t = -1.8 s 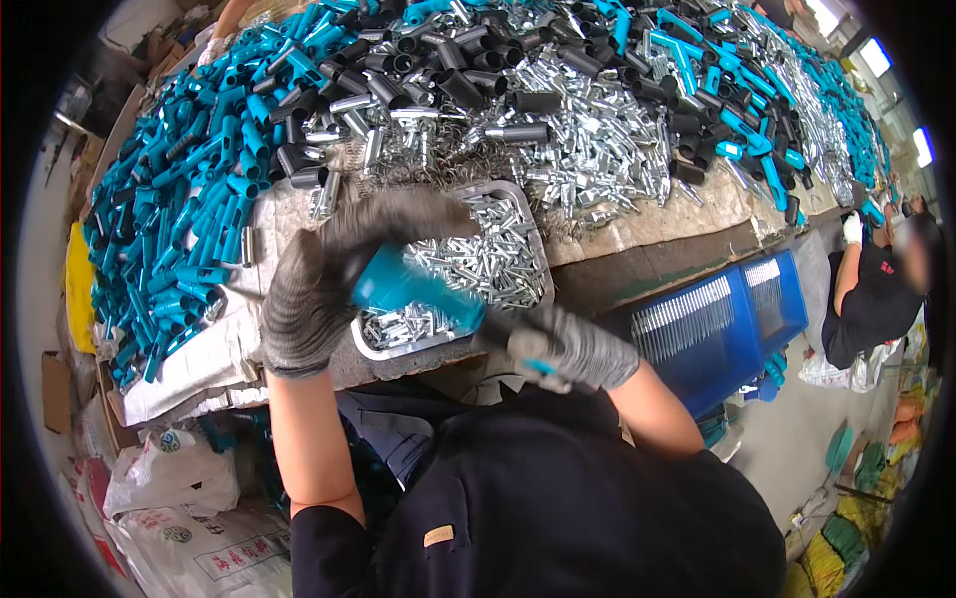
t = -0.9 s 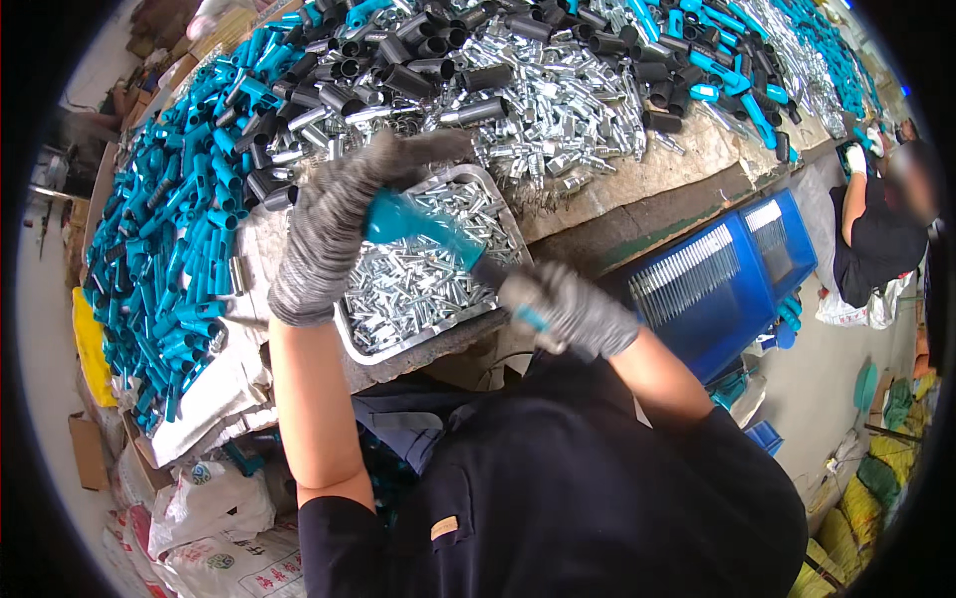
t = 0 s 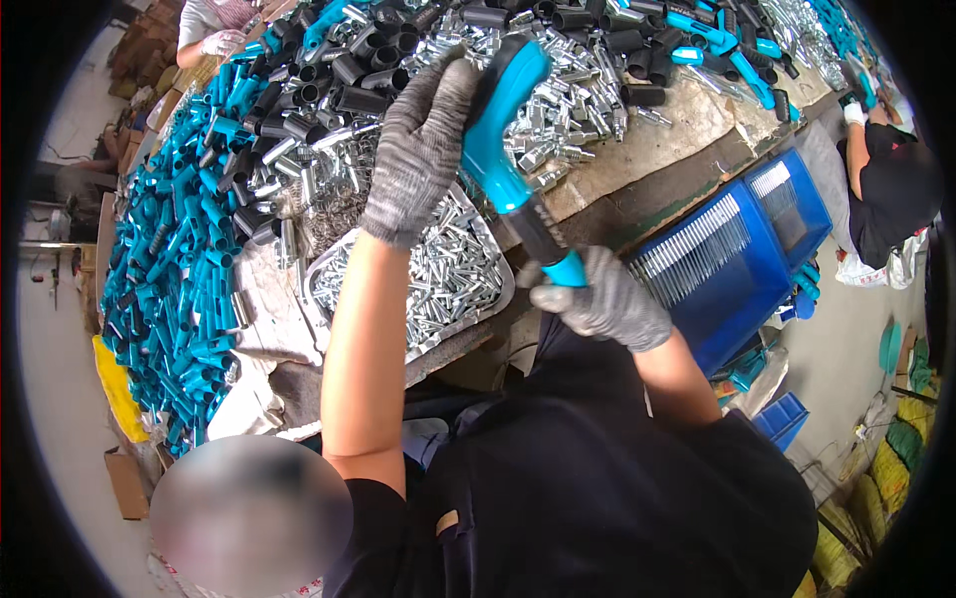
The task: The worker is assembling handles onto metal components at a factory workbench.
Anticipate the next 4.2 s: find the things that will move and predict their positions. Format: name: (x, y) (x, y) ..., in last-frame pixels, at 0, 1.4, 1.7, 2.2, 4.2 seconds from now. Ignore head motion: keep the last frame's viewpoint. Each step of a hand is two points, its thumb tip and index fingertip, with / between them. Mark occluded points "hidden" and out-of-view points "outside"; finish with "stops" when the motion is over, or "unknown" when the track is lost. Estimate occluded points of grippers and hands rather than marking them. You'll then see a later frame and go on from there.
teal and black pistol-grip handle with metal tube: (508, 191) (606, 282) (586, 273) (580, 283) (526, 336)
left hand: (489, 89)/(473, 72) (440, 323)/(454, 356) (462, 348)/(437, 301) (456, 351)/(444, 314) (463, 343)/(446, 330)
right hand: (550, 302)/(552, 288) (526, 319)/(527, 272) (525, 310)/(507, 273) (513, 310)/(505, 277) (531, 358)/(541, 338)

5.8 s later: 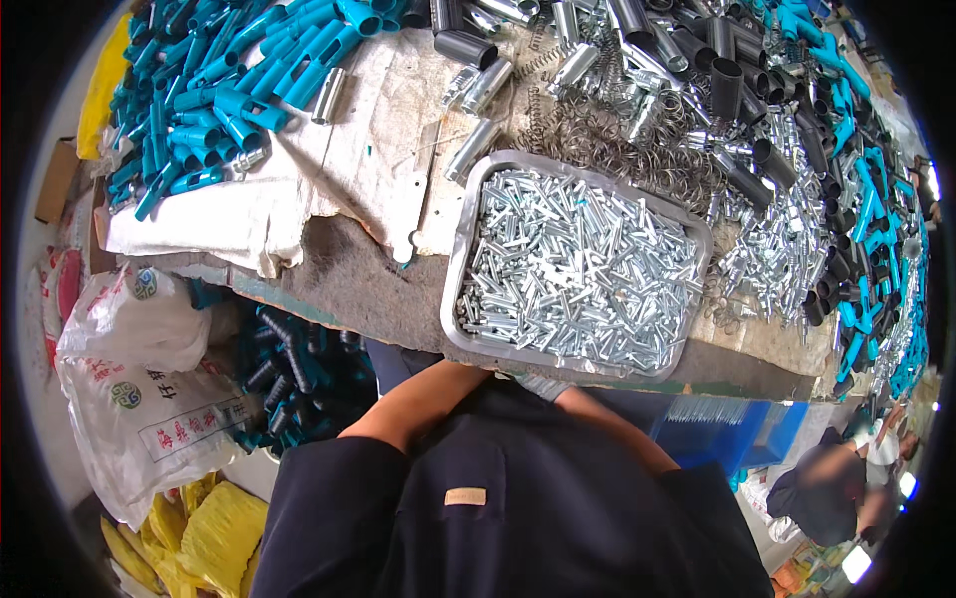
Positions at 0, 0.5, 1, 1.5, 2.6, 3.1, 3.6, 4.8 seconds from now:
teal and black pistol-grip handle with metal tube: hidden hidden (471, 412) (283, 445) hidden hidden hidden hidden
silver metal sleeve: hidden hidden hidden hidden hidden (599, 36) (635, 303) (575, 309)
slim metal plunger rod: hidden hidden hidden hidden hidden (699, 321) (719, 294) (620, 300)
left hand: (553, 380)/(554, 352) (552, 371)/(546, 346) (488, 434)/(472, 402) (267, 416)/(272, 405) (551, 49)/(535, 11) (601, 55)/(592, 29) (661, 318)/(649, 271) (585, 326)/(599, 286)
right hand: (505, 359)/(505, 332) (521, 313)/(509, 297) (541, 284)/(520, 282) (569, 305)/(542, 303) (708, 336)/(700, 325) (692, 327)/(689, 322) (739, 320)/(699, 266) (701, 260)/(705, 229)

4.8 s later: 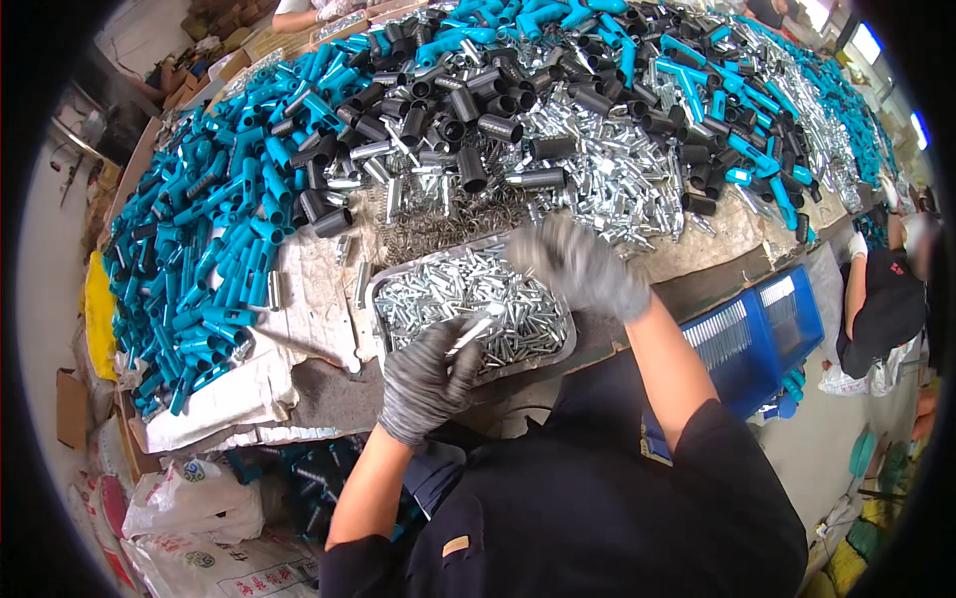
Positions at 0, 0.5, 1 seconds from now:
silver metal sleeve: (457, 342) (428, 337) (423, 335)
slim metal plunger rod: (484, 320) (437, 309) (430, 307)
left hand: (471, 349)/(464, 320) (440, 340)/(434, 326) (433, 334)/(429, 320)
right hand: (513, 258)/(516, 236) (514, 151)/(524, 138) (535, 146)/(536, 131)

